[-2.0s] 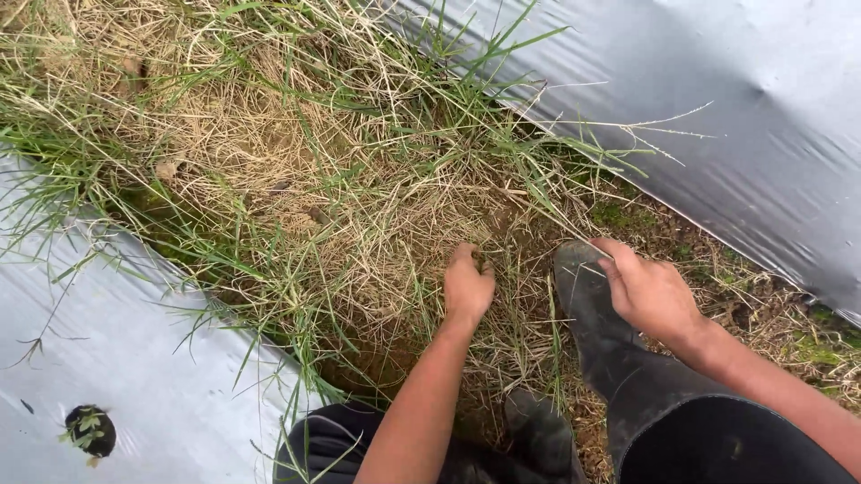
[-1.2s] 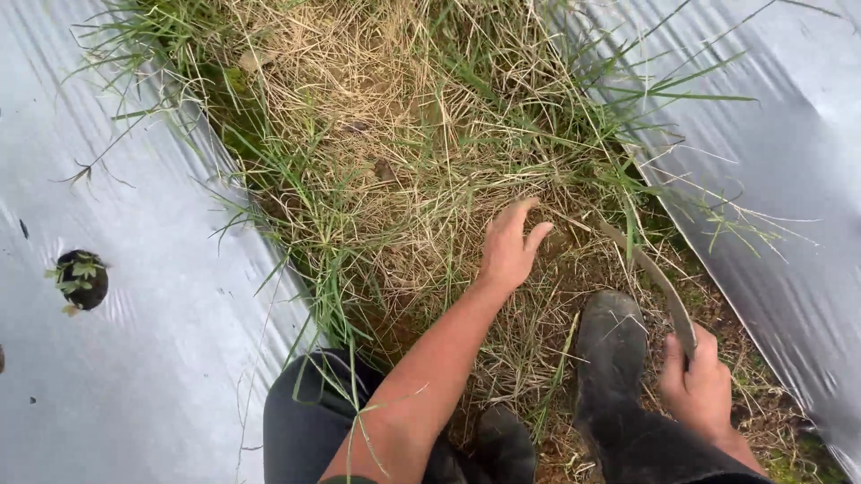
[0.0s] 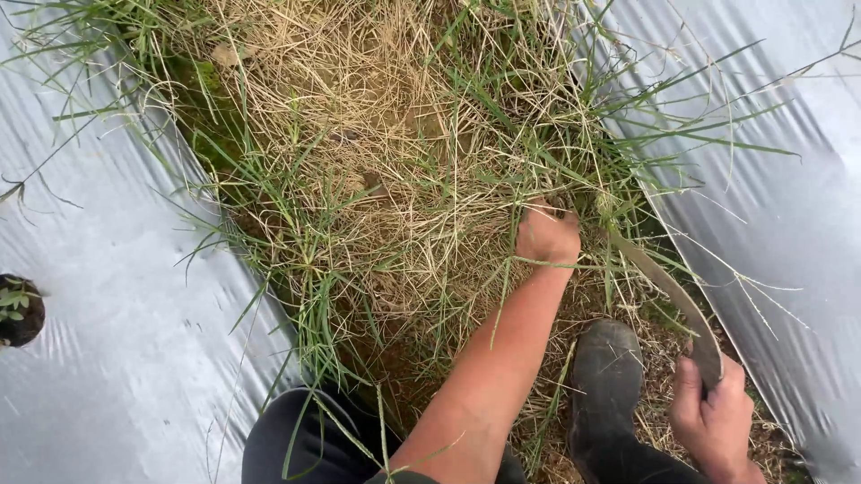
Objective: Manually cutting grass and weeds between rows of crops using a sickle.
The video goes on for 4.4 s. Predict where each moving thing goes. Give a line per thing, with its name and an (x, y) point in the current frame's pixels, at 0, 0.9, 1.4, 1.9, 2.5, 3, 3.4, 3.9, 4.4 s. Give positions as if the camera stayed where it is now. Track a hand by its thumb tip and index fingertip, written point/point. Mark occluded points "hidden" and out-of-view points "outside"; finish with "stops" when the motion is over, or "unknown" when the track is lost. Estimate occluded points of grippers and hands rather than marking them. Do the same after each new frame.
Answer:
curved sickle with wooden handle: (698, 333) (670, 314) (635, 284) (623, 270) (604, 260) (634, 236) (648, 338) (594, 291) (617, 322)
handful of grass and weeds: (552, 208) (544, 211) (534, 212) (525, 215) (524, 210) (528, 213) (535, 236) (537, 352) (548, 401)
left hand: (572, 214)/(556, 219) (547, 226)/(552, 231) (538, 247)/(553, 233) (521, 239)/(533, 225) (517, 245)/(539, 211) (518, 241)/(536, 218) (513, 266)/(531, 253) (525, 370)/(523, 353) (567, 420)/(541, 398)
right hand: (685, 360)/(688, 384) (673, 320)/(667, 334) (650, 300)/(634, 271) (663, 293)/(607, 249) (642, 299)/(605, 248) (656, 272)/(634, 225) (654, 358)/(651, 327) (625, 323)/(594, 278) (615, 332)/(620, 326)

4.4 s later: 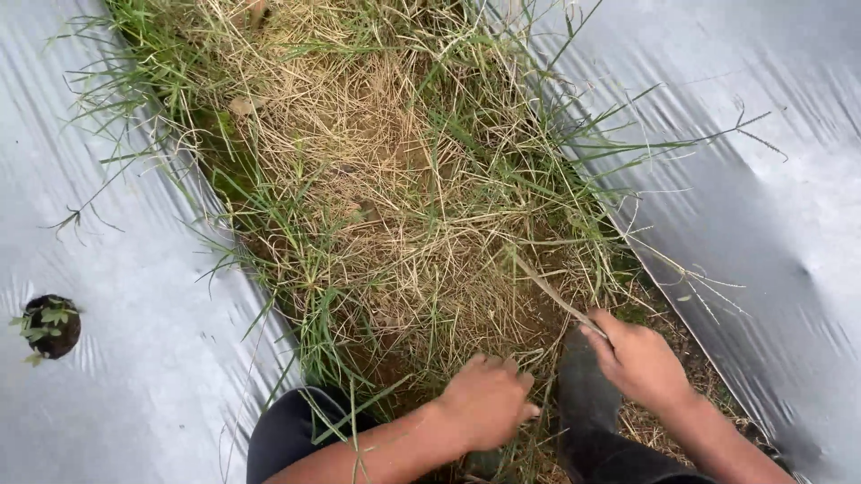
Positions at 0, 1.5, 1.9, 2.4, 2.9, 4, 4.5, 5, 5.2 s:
curved sickle with wooden handle: (587, 324) (586, 394) (652, 340) (646, 355) (633, 349) (643, 350) (634, 350) (636, 357) (632, 350)
handful of grass and weeds: (525, 397) (525, 469) hidden hidden hidden hidden hidden hidden hidden
left hand: (541, 412)/(519, 395) (514, 464)/(513, 430) (503, 347)/(493, 337) (547, 294)/(552, 293) (541, 305)/(559, 306) (558, 294)/(563, 298) (549, 305)/(563, 298) (555, 294)/(556, 281) (558, 291)/(563, 291)
right hand: (584, 333)/(590, 328) (589, 405)/(579, 393) (647, 359)/(636, 360) (637, 369)/(621, 366) (628, 360)/(625, 367) (633, 351)/(641, 392) (619, 352)/(619, 356) (627, 358)/(619, 355) (620, 351)/(627, 385)

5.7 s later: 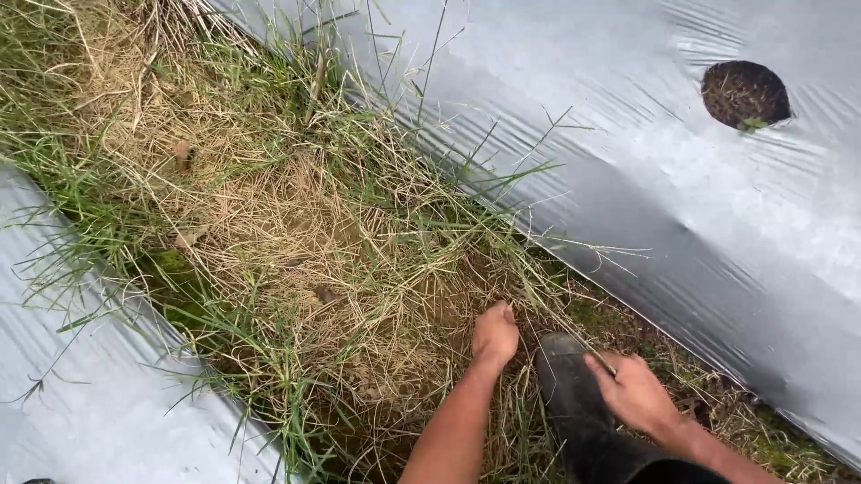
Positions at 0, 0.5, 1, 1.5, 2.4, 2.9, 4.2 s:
curved sickle with wooden handle: (596, 355) (595, 356) (616, 355) (612, 344) (552, 295) (550, 288) (582, 316)
left hand: (507, 314)/(520, 326) (481, 344)/(489, 326) (493, 268)/(481, 241) (472, 272)/(491, 254) (484, 255)/(489, 268) (482, 273)/(482, 260) (475, 271)/(485, 261)
right hand: (587, 362)/(588, 383) (587, 356)/(606, 382) (606, 364)/(624, 396) (603, 353)/(619, 385) (546, 302)/(553, 325) (543, 302)/(548, 323) (581, 338)/(589, 367)

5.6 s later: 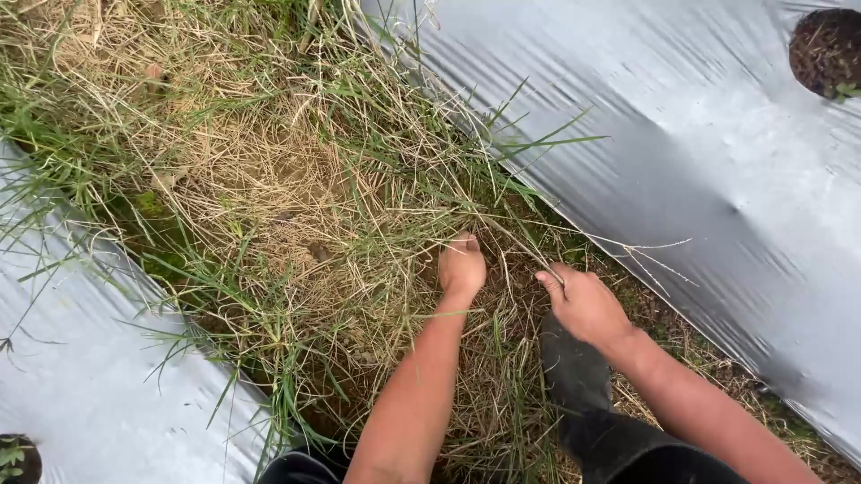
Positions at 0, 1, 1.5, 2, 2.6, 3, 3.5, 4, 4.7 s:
curved sickle with wooden handle: (549, 269) (590, 281) (571, 279) (546, 267) (551, 277) (568, 287) (551, 259) (587, 316) (557, 283)
left hand: (470, 240)/(483, 257) (490, 230)/(469, 236) (475, 232)/(472, 239) (464, 247)/(474, 250) (464, 242)/(478, 259) (466, 250)/(472, 260) (466, 255)/(467, 251) (447, 295)/(453, 286) (452, 241)/(451, 220)
right hand: (538, 276)/(550, 299) (590, 286)/(591, 304) (568, 286)/(574, 303) (543, 273)/(549, 293) (549, 287)/(549, 305) (569, 297)/(564, 311) (542, 263)/(555, 286) (583, 326)/(592, 352) (549, 288)/(559, 307)

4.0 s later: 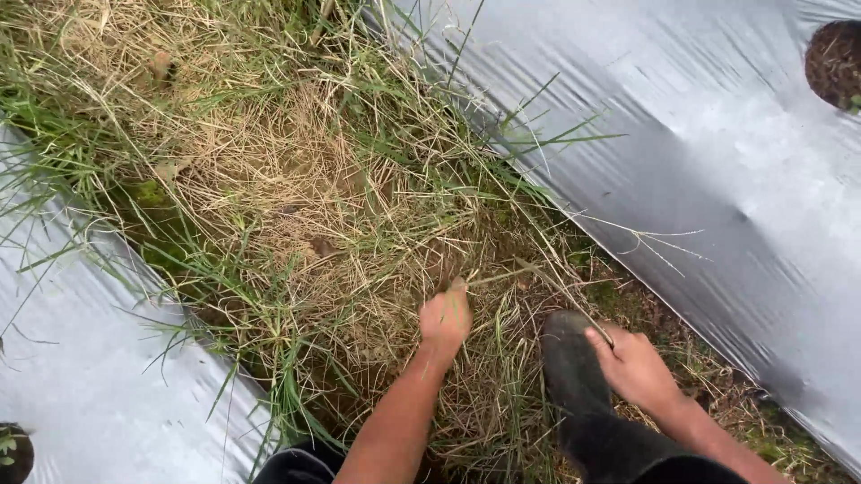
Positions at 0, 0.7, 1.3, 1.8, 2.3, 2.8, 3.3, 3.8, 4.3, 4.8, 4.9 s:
curved sickle with wooden handle: (592, 323) (563, 289) (548, 274) (546, 281) (547, 283) (631, 360) (568, 290) (538, 273) (545, 270) (594, 326) (621, 322)
left hand: (451, 299)/(457, 290) (457, 245)/(457, 225) (458, 252)/(460, 248) (462, 264)/(461, 276) (466, 265)/(469, 262) (507, 304)/(492, 291) (452, 252)/(449, 243) (459, 268)/(461, 262) (467, 271)/(467, 274) (528, 336)/(510, 329) (537, 347)/(513, 335)
right hand: (588, 333)/(596, 359) (555, 294)/(564, 314) (536, 279)/(547, 297) (537, 289)/(547, 303) (539, 291)/(552, 309) (625, 370)/(629, 380) (563, 293)/(568, 309) (533, 281)/(545, 292) (542, 283)/(548, 303) (586, 333)/(594, 362) (610, 332)/(632, 366)

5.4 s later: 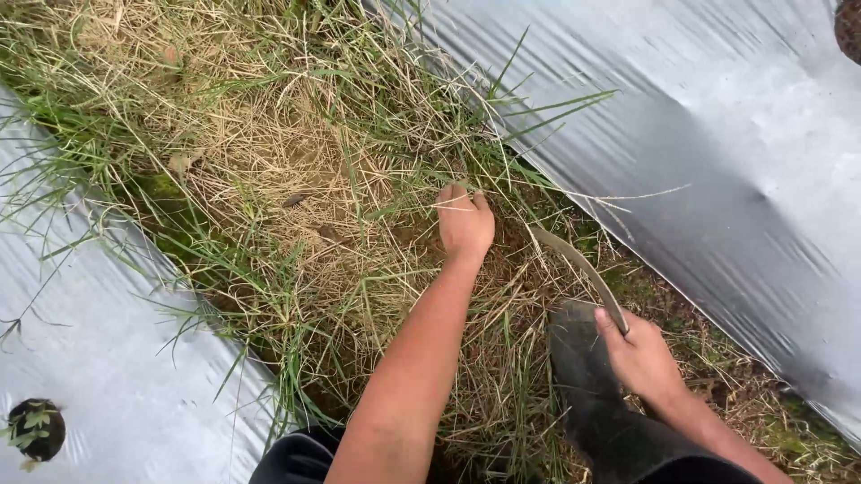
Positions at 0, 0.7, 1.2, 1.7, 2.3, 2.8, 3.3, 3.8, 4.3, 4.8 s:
curved sickle with wooden handle: (608, 298) (597, 306) (592, 305) (593, 306) (549, 253) (546, 250) (554, 253) (564, 249) (581, 260) (572, 247)
left hand: (478, 193)/(468, 185) (461, 205)/(464, 201) (470, 186)/(464, 188) (473, 195)/(473, 193) (449, 222)/(446, 226) (469, 213)/(474, 195) (475, 232)/(466, 243) stops
right hand: (598, 313)/(612, 348) (595, 319)/(583, 324) (588, 318)/(586, 338) (585, 320)/(584, 339) (549, 254)/(546, 273) (542, 264)/(538, 284) (550, 265)/(547, 278) (559, 260)/(559, 278) (575, 270)/(573, 290) (570, 258)/(574, 287)

